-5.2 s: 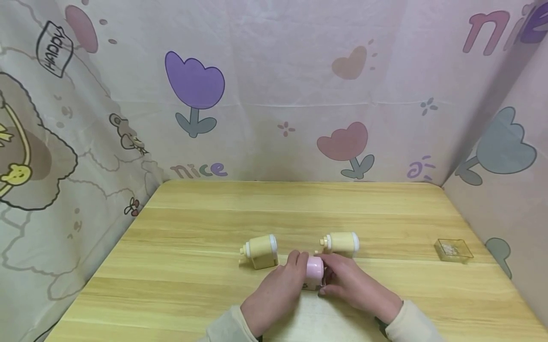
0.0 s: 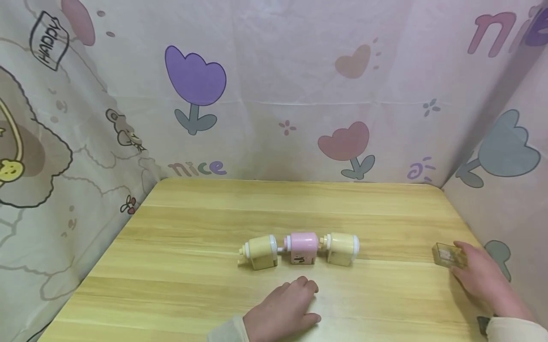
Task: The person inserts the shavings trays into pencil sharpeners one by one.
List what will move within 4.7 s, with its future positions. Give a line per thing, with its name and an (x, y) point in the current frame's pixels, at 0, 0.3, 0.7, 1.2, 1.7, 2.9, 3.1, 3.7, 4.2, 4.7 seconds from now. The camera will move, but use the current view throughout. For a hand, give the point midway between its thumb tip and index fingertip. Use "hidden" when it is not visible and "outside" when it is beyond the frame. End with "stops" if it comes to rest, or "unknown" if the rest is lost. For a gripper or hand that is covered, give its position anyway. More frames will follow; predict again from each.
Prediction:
yellow pencil sharpener: (341, 249) (341, 249) (341, 249) (341, 249) (341, 249) (341, 249) (341, 249) (349, 250) (355, 241) (328, 301)
clear yellow shavings tray: (449, 256) (445, 257) (420, 257) (382, 274) (365, 286) stops
left hand: (310, 312) (308, 314) (308, 315) (307, 315) (307, 314) (336, 263) (339, 251) (332, 249) (337, 242) (307, 289)
right hand: (455, 256) (450, 257) (422, 260) (384, 279) (368, 292) stops

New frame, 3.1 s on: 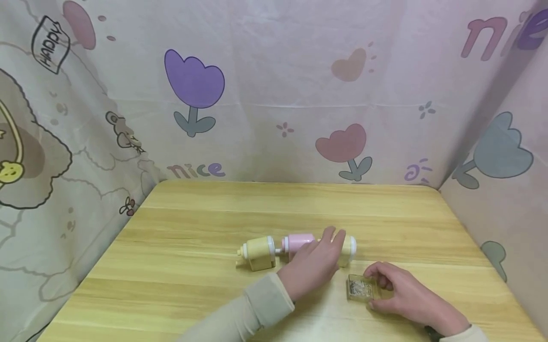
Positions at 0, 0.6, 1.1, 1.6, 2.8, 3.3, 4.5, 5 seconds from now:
yellow pencil sharpener: (345, 250) (345, 250) (350, 241) (324, 299) (320, 289) stops
clear yellow shavings tray: (362, 288) (362, 288) (363, 288) (363, 287) (363, 287) (363, 287) (353, 288) (346, 289)
left hand: (336, 251) (329, 250) (334, 242) (304, 288) stops
right hand: (365, 295) (365, 295) (365, 294) (365, 294) (366, 295) (365, 294) (354, 294) (347, 295)

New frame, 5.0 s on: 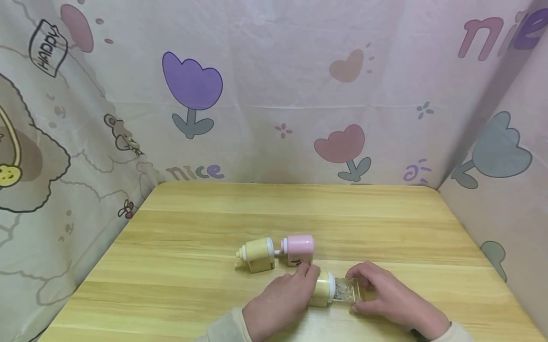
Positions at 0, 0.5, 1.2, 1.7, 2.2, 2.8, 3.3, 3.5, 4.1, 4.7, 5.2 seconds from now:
right hand: (346, 296) (345, 296) (340, 296) (336, 297) (334, 297) (332, 297) stops

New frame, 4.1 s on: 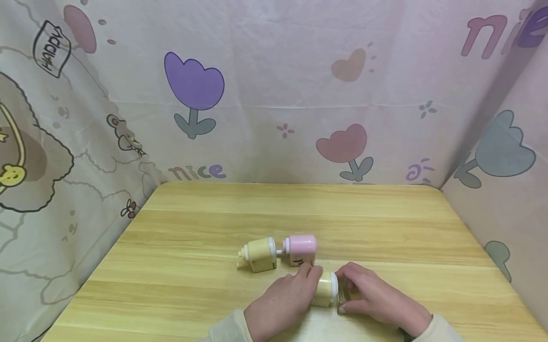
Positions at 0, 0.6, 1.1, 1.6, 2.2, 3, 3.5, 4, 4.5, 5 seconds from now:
right hand: (332, 300) (331, 299) (331, 299) (332, 301) (331, 301) (328, 301) (325, 300) (322, 294) stops

